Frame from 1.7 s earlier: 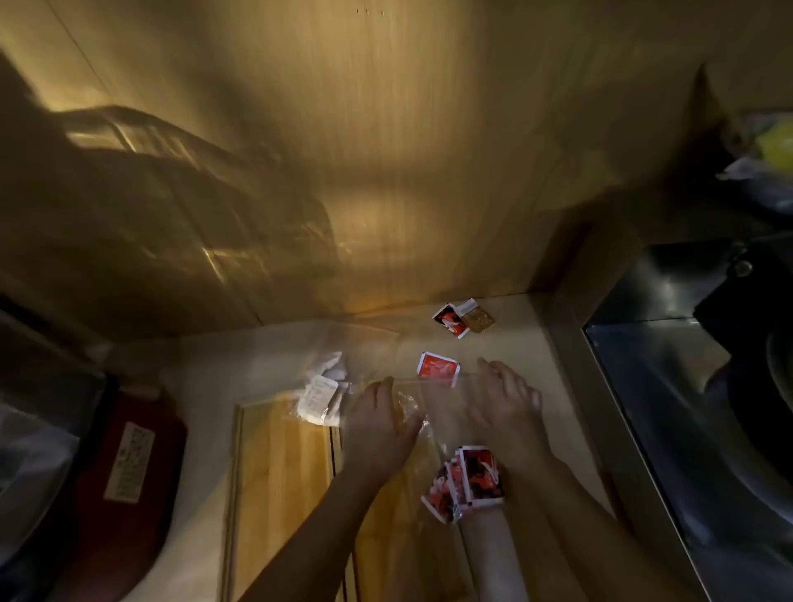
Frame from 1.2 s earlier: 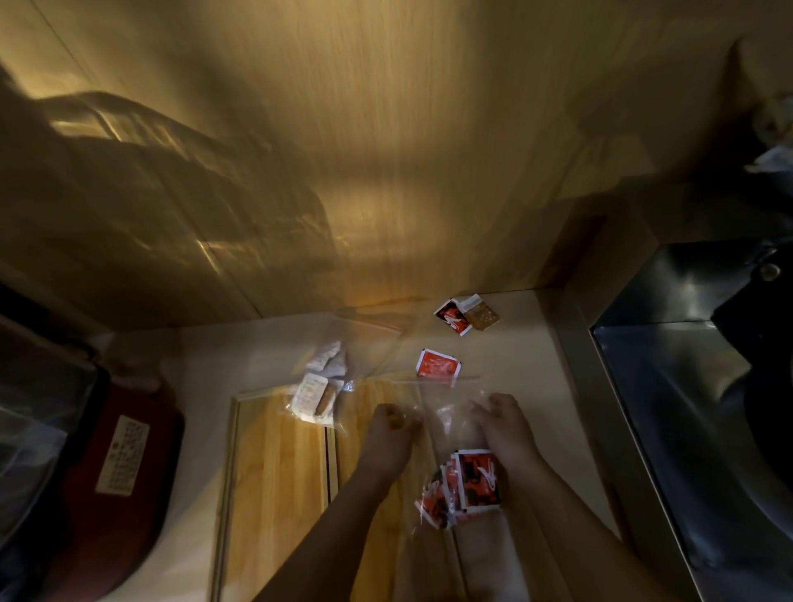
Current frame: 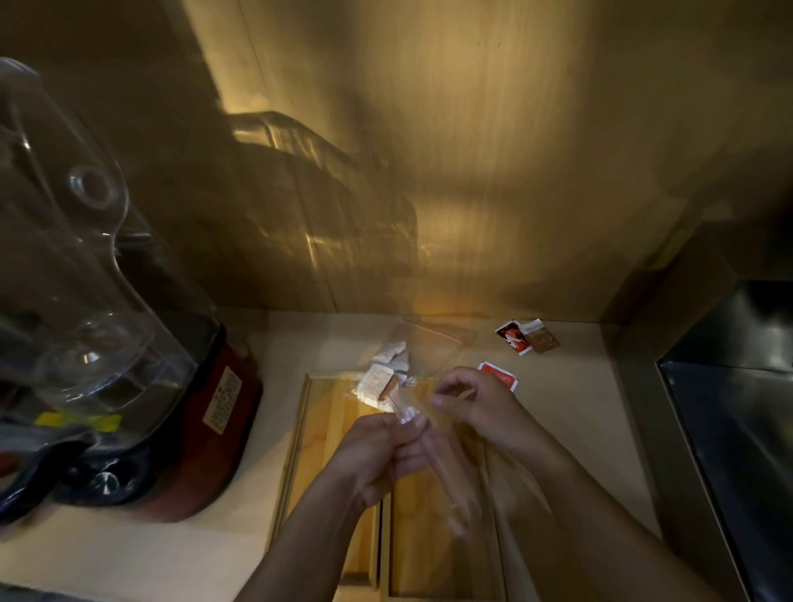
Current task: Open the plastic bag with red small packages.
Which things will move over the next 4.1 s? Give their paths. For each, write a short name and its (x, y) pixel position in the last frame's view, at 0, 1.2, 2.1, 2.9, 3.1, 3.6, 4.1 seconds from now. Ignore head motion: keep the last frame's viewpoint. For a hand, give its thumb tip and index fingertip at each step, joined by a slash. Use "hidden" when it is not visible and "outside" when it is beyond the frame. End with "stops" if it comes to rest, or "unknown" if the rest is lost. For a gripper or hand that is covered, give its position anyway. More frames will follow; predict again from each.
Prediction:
large clear plastic zip bag: (446, 465) (462, 479) (461, 501) (433, 504) (439, 506) (427, 490) (420, 484)
bunch of red packets: hidden hidden hidden (456, 525) (461, 521) (433, 504) (430, 500)
left hand: (432, 420)/(436, 430) (446, 435)/(439, 441) (434, 439)/(435, 451) (417, 471)/(419, 495) (424, 476)/(428, 499) (392, 463)/(391, 494) (388, 491)/(394, 519)
right hand: (426, 399)/(431, 395) (459, 445)/(455, 447) (443, 448)/(452, 460) (433, 475)/(444, 496) (414, 456)/(437, 490) (443, 450)/(453, 468) (449, 464)/(466, 511)

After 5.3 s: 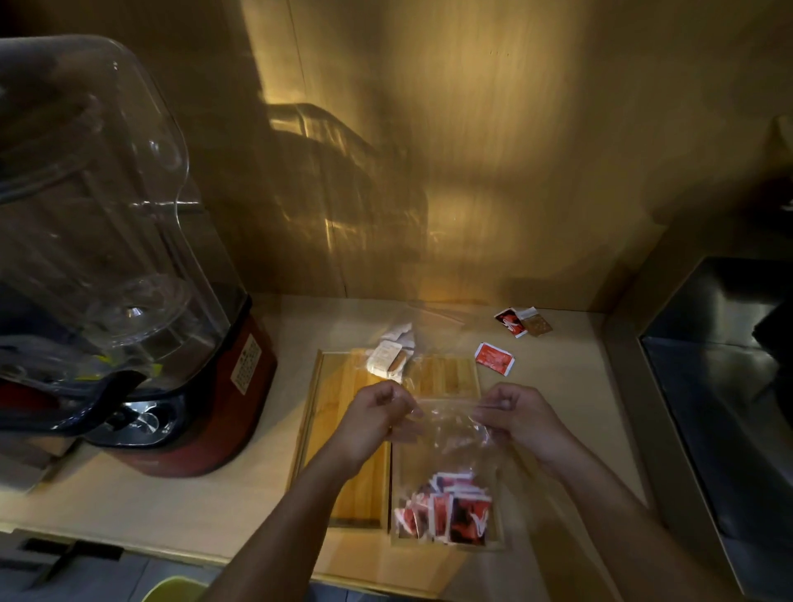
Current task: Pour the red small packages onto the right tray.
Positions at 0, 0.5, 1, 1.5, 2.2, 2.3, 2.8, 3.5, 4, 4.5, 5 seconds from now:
large clear plastic zip bag: (446, 465) (445, 449) (441, 437) (444, 425) (440, 444) (441, 443) (443, 415) (442, 418) (449, 462) (453, 431) (502, 425)
bunch of red packets: (446, 511) (445, 504) (447, 485) (440, 447) (443, 440) (444, 441) (441, 412) (435, 408) stops
left hand: (414, 402)/(415, 408) (421, 466)/(396, 471) (438, 509)/(407, 468) (403, 450)/(405, 452) (421, 483)/(425, 480) (419, 463)/(422, 477) (412, 433)/(416, 423) (424, 429)/(436, 427) (419, 467)/(435, 470) (409, 447)/(423, 442) (446, 436)/(455, 433)
right hand: (471, 420)/(483, 415) (474, 460)/(478, 466) (453, 502)/(470, 469) (469, 452)/(471, 466) (479, 456)/(487, 467) (467, 456)/(475, 480) (464, 435)/(472, 434) (470, 416)/(474, 420) (473, 434)/(482, 466) (482, 438)/(474, 438) (517, 426)/(511, 422)

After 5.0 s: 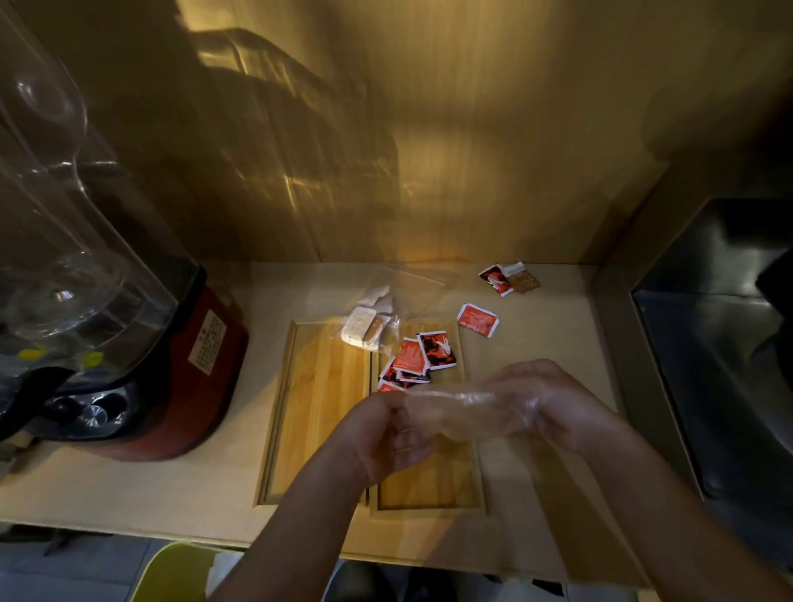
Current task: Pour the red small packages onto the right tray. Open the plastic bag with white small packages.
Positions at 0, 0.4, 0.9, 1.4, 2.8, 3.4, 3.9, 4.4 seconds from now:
large clear plastic zip bag: (465, 413) (550, 418) (540, 414) (497, 391) stops
clear plastic bag with red zip line: (389, 304) (389, 304) (389, 304) (390, 301) (326, 320) (306, 333) (310, 344) (310, 350)
left hand: (419, 411)/(429, 407) (489, 401)/(476, 362) (492, 409)/(490, 407) (378, 286)/(382, 294) (312, 289)/(307, 290) (297, 299)/(288, 311) (296, 307)/(292, 319) (284, 317)/(290, 319)
right hand: (496, 395)/(489, 392) (559, 411)/(553, 400) (570, 412)/(564, 406) (452, 300)/(449, 309) (308, 273)/(307, 263) (278, 324)/(279, 314) (296, 320)/(293, 333) (295, 328)/(290, 334)

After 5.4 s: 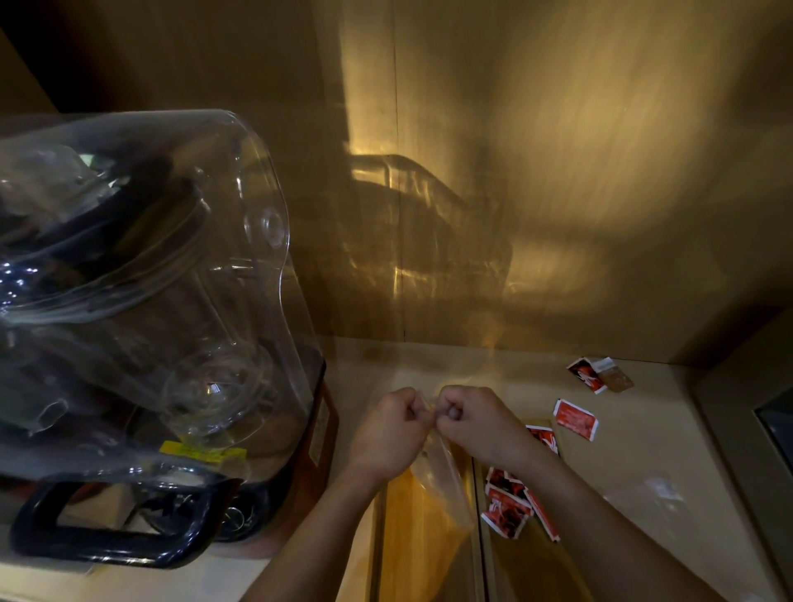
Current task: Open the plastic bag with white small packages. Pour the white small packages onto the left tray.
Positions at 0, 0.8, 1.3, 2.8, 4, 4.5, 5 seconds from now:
clear plastic bag with red zip line: (439, 459) (449, 444) (439, 427) (433, 513) (431, 470) (431, 472) (433, 480)
bunch of white packets: hidden hidden hidden (428, 560) (430, 507) (432, 456) (433, 449)
left hand: (429, 407)/(429, 421) (442, 424)/(447, 443) (449, 444)/(452, 472) (398, 464)/(405, 472) (403, 528)/(389, 499) (392, 487)/(395, 490) (389, 456)/(398, 470)
right hand: (435, 422)/(439, 428) (452, 421)/(460, 436) (454, 401)/(466, 420) (461, 457)/(466, 471) (463, 537)/(457, 519) (462, 490)/(468, 495) (463, 462)/(483, 483)

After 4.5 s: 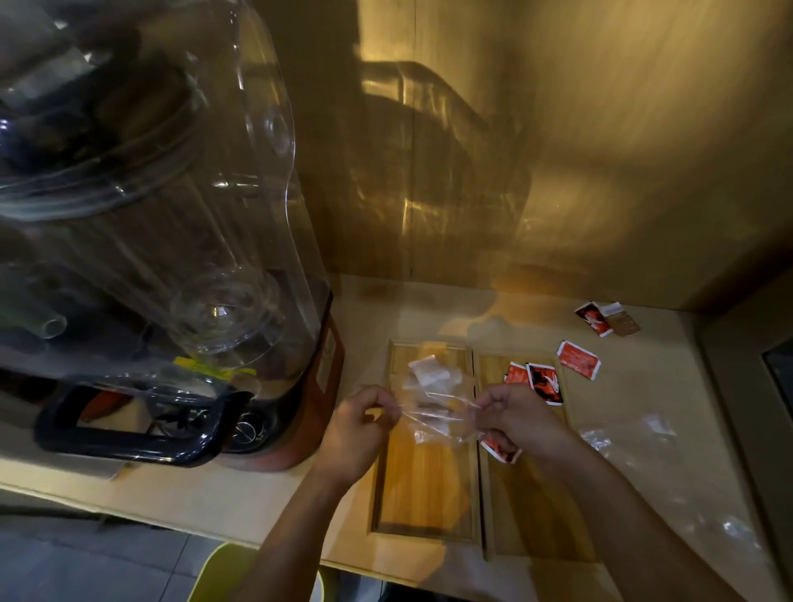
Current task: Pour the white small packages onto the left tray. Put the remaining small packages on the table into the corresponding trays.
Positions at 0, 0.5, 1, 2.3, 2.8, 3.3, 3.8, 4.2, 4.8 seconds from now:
clear plastic bag with red zip line: (434, 403) (436, 411) (435, 402) (663, 462) (650, 465) (648, 444) stops
red packet with white edges: (579, 360) (579, 360) (579, 360) (579, 360) (579, 360) (579, 360) (579, 364) (581, 359) (524, 329)
left hand: (397, 411)/(400, 414) (396, 381)/(404, 393) (399, 356)/(404, 374) (631, 464)/(635, 468) (602, 488)/(599, 489) (584, 338)/(585, 343) (577, 366)/(566, 332) (576, 352)/(577, 341) (523, 331)/(531, 339)
right hand: (465, 415)/(471, 419) (468, 388)/(488, 407) (470, 368)/(496, 389) (725, 499)/(736, 496) (733, 507)/(718, 488) (652, 343)/(645, 340) (616, 311)/(618, 311) (616, 327)/(616, 329) (604, 317)/(603, 312)

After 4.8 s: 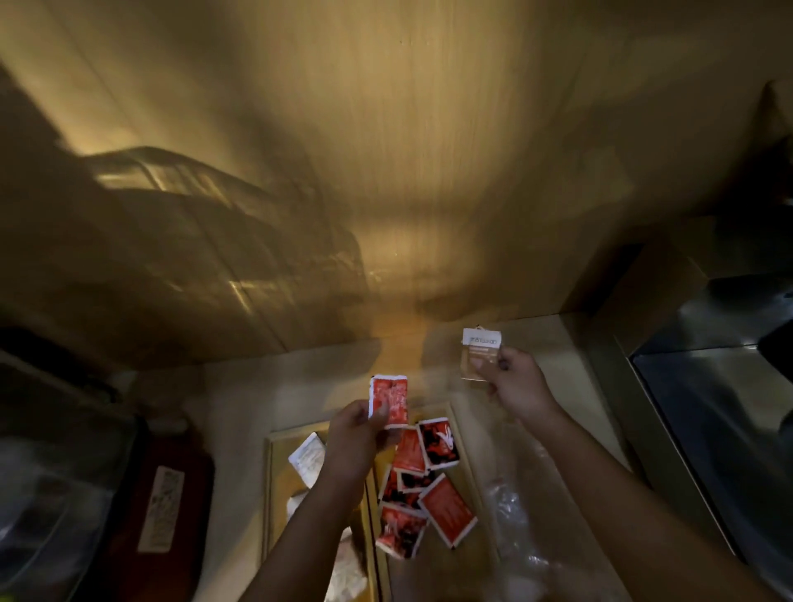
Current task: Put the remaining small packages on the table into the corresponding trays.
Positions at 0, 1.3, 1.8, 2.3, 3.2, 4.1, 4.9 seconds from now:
red packet with white edges: (389, 401) hidden (389, 495) (389, 495) (389, 495) (389, 495) hidden
brown packet with white top: (480, 354) (343, 517) (322, 547) (326, 556) stops
red and black packet: (482, 345) (482, 345) (482, 345) (482, 345) (469, 351) (412, 498) (376, 483)
left hand: (389, 403)/(398, 412) (301, 600)/(267, 536) (309, 585)/(276, 539) (311, 587)/(289, 560) (311, 583)/(286, 559) (310, 580)/(289, 555) (420, 512)/(412, 495)
right hand: (475, 359)/(472, 353) (340, 533)/(340, 532) (314, 567)/(318, 555) (336, 509)/(346, 511) (469, 366)/(478, 358) (394, 503)/(403, 493) (507, 487)/(513, 467)

